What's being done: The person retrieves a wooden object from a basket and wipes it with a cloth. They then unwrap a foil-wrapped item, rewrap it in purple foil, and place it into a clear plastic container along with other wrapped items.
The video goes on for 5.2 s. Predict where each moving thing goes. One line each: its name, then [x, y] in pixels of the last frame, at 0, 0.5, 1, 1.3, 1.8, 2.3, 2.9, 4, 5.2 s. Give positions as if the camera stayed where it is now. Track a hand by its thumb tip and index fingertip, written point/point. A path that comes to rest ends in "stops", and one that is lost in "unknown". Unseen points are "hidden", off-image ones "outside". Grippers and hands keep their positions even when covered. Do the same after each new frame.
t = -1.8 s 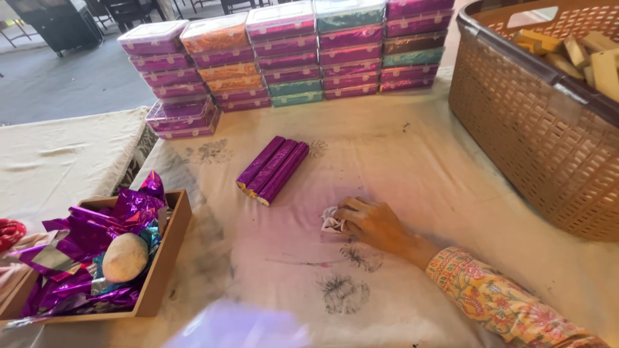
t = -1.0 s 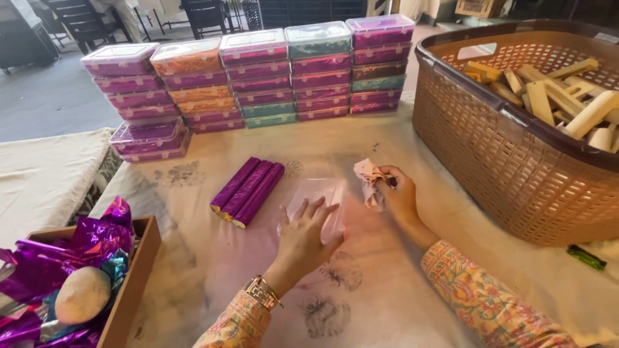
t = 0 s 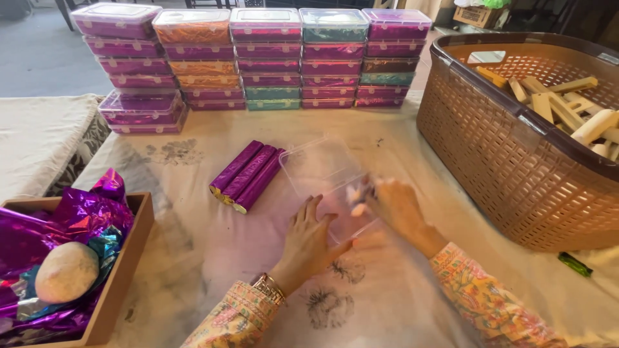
clear plastic hinged container: [334, 193] [340, 179] [338, 179] [338, 179] [338, 180] [340, 179] [342, 182] [339, 178] [340, 175]
small pink cloth: [359, 198] [323, 206] [318, 204] [344, 192] [339, 211] [326, 210] [362, 220] [325, 207] [322, 207]
left hand: [346, 236]/[331, 209] [326, 229]/[309, 187] [327, 229]/[303, 181] [328, 228]/[305, 181] [328, 227]/[305, 180] [326, 228]/[315, 188] [328, 228]/[316, 190] [330, 230]/[316, 189] unknown
right hand: [360, 198]/[364, 195] [330, 214]/[322, 207] [329, 210]/[319, 204] [342, 195]/[345, 193] [333, 202]/[344, 211] [318, 209]/[326, 216] [337, 206]/[366, 219] [322, 198]/[320, 204] [328, 203]/[328, 202]

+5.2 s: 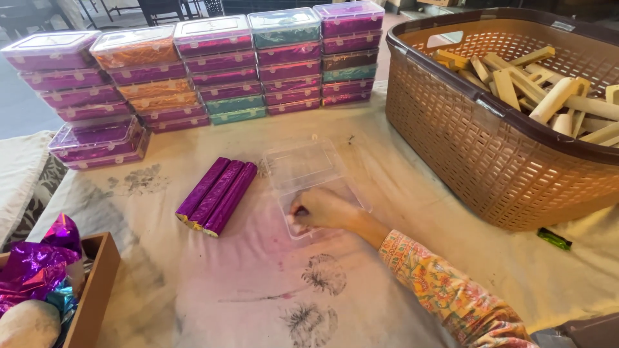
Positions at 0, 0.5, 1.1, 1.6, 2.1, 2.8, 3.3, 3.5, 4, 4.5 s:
small pink cloth: [298, 222] [311, 210] [318, 197] [342, 214] [300, 214] [304, 216] [302, 216] [303, 222] [328, 218] [318, 208]
right hand: [304, 217]/[303, 216] [312, 206]/[317, 208] [322, 204]/[322, 199] [343, 220]/[335, 220] [304, 219]/[293, 218] [305, 224]/[300, 220] [307, 213]/[298, 210] [307, 226]/[297, 228] [334, 220]/[328, 220] [319, 214]/[306, 211]

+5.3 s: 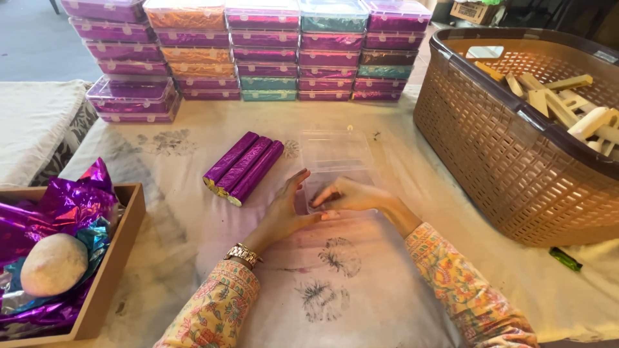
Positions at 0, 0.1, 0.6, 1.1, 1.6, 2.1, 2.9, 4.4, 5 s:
clear plastic hinged container: [338, 172] [340, 172] [345, 172] [344, 173] [338, 171] [361, 170] [378, 173] stops
small pink cloth: [323, 202] [321, 202] [320, 202] [319, 201] [325, 203] [332, 205] [421, 156] stops
purple foil-wrapped roll: [230, 159] [230, 159] [230, 159] [230, 159] [230, 159] [230, 159] [230, 159] [243, 153] [232, 152]
left hand: [325, 220]/[306, 172] [326, 220]/[307, 172] [326, 219]/[310, 176] [323, 221]/[310, 176] [326, 219]/[309, 176] [326, 221]/[313, 177] [327, 217]/[314, 175] [240, 162]/[226, 141] [226, 150]/[199, 139]
right hand: [328, 212]/[320, 207] [322, 212]/[312, 207] [349, 194]/[348, 194] [320, 210]/[323, 210] [354, 185]/[351, 184] [331, 210]/[325, 212] [425, 153]/[413, 146] [349, 224]/[346, 186] [350, 225]/[346, 188]

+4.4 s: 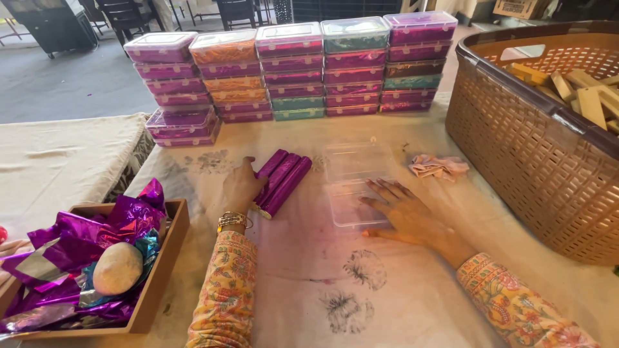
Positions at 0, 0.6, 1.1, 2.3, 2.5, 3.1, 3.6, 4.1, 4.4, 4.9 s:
purple foil-wrapped roll: [268, 168] [258, 167] [320, 157] [380, 175] [383, 175] [377, 177] [370, 183] [368, 202] [372, 204] [371, 210]
left hand: [265, 177]/[252, 157] [251, 166]/[228, 157] [303, 152]/[285, 147] [379, 185]/[375, 166] [367, 187]/[381, 168] [356, 183]/[375, 164] [361, 194]/[360, 169] [359, 202]/[355, 196] [363, 203]/[355, 204] [362, 209]/[346, 213]
right hand: [366, 235]/[363, 197] [367, 236]/[364, 199] [367, 220]/[373, 176] [393, 185]/[391, 165] [392, 186]/[393, 165] [388, 189]/[390, 169] [386, 194]/[384, 169] [384, 202]/[381, 190] [387, 199]/[384, 193] [385, 205]/[386, 205]

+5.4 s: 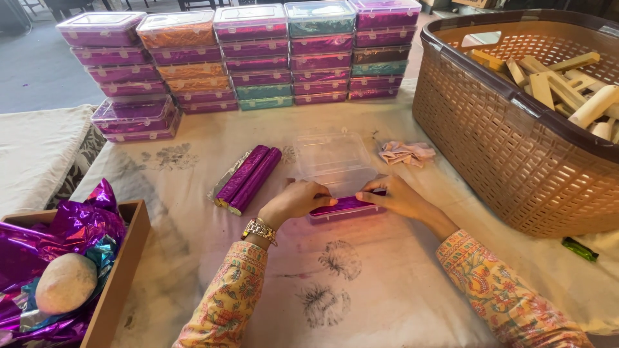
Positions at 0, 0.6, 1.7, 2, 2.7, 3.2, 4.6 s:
purple foil-wrapped roll: [242, 174] [242, 174] [247, 171] [247, 172] [242, 163] [291, 149] [350, 186]
left hand: [336, 202]/[326, 201] [332, 225]/[321, 213] [248, 172]/[217, 154] [248, 180]/[224, 162] [239, 170]/[225, 149] [274, 147]/[252, 132] [333, 182]/[335, 179]
right hand: [359, 196]/[362, 199] [360, 192]/[365, 201] [381, 168]/[378, 157] [380, 169]/[376, 158] [380, 169]/[377, 159] [377, 168]/[377, 156] [380, 171]/[376, 170]

